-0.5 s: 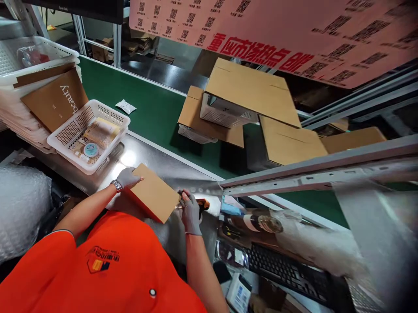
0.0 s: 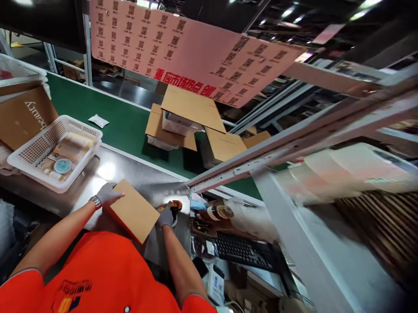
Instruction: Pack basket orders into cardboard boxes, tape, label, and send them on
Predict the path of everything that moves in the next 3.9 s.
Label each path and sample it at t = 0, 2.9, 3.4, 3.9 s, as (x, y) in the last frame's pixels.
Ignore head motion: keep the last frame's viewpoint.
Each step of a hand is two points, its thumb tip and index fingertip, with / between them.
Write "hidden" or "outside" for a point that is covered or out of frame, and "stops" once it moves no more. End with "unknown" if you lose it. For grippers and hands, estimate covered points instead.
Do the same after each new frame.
brown cardboard shipping box: (133, 211) (136, 216) (123, 202) (111, 189)
tape roll with orange dispenser: (170, 210) (160, 221) stops

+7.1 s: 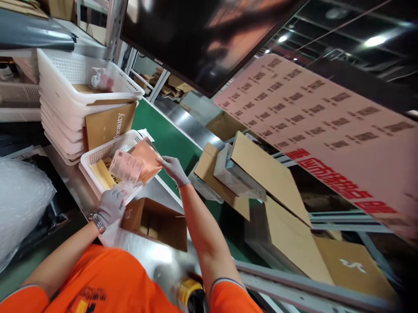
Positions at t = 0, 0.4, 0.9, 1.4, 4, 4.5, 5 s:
brown cardboard shipping box: (157, 223) (157, 223) (157, 223) (157, 223) (172, 241) (169, 243) (157, 240)
thin pink beauty packet: (145, 161) (175, 149) (172, 210) (177, 222) hidden hidden hidden
flat orange product box: hidden (189, 153) (188, 234) (239, 266) hidden (180, 262) (166, 245)
left hand: (123, 200)/(125, 194) (127, 197)/(129, 186) (156, 207)/(157, 208) (157, 217)/(159, 217) unknown
right hand: (155, 158)/(160, 166) (202, 160)/(197, 160) (214, 247)/(202, 232) (268, 294)/(250, 273) (193, 272)/(190, 271) (189, 229)/(188, 218) (127, 179)/(126, 177)

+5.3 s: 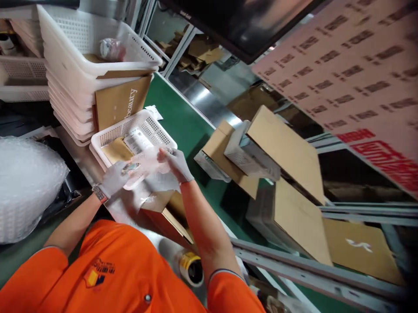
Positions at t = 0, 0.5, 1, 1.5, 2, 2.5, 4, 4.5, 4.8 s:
round jar with blue lid: hidden hidden (137, 163) (156, 166) (197, 212) (207, 254) hidden (201, 236) (200, 230)
pinkish bubble wrap pouch: (142, 166) (136, 152) (104, 166) (123, 163) (164, 180) (194, 218) (204, 247) (197, 231) (197, 219)
left hand: (131, 172)/(131, 164) (126, 157)/(122, 160) (88, 158)/(86, 172) (110, 160)/(109, 164) (146, 177)/(139, 168) (196, 226)/(184, 228) (198, 234)/(193, 238) (198, 234)/(195, 239) (202, 237)/(198, 242)
right hand: (159, 148)/(161, 157) (150, 148)/(146, 154) (126, 168)/(129, 162) (159, 162)/(153, 164) (198, 217)/(187, 207) (207, 260)/(193, 238) unknown

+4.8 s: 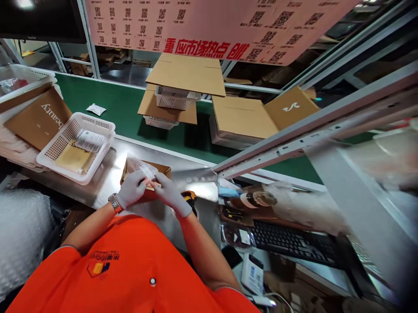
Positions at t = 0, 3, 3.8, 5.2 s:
yellow beauty envelope: (73, 158) (114, 176) (127, 195) (110, 184)
left hand: (147, 180)/(146, 186) (94, 181)/(94, 186) (114, 194)/(116, 195) (116, 194)/(116, 195)
right hand: (152, 181)/(149, 180) (138, 182)/(134, 182) (135, 187)/(134, 191) unknown

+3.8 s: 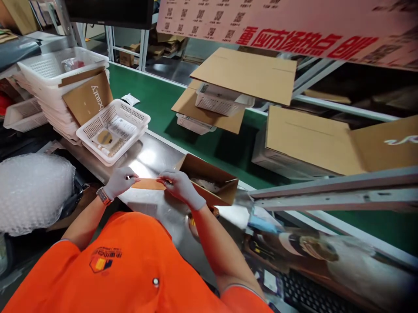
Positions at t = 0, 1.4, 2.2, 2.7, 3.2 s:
yellow beauty envelope: (148, 183) (133, 172) (137, 179) stops
white rounded square card: hidden hidden hidden (96, 141) (80, 148)
left hand: (137, 179)/(138, 180) (135, 182)/(135, 182) (135, 189)/(136, 188) (91, 141)/(93, 145) (76, 148)/(78, 151)

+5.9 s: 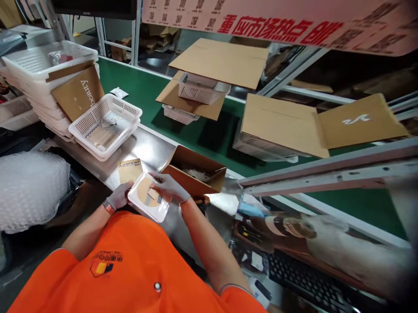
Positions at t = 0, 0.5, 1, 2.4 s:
clear bubble wrap pouch: hidden (145, 194) (146, 193) (148, 186)
tan puff in clear packet: (148, 192) (155, 200) (155, 202) (146, 190)
right hand: (148, 185)/(145, 176) (151, 218)/(160, 189) (154, 212)/(158, 198) (144, 197)/(147, 190)

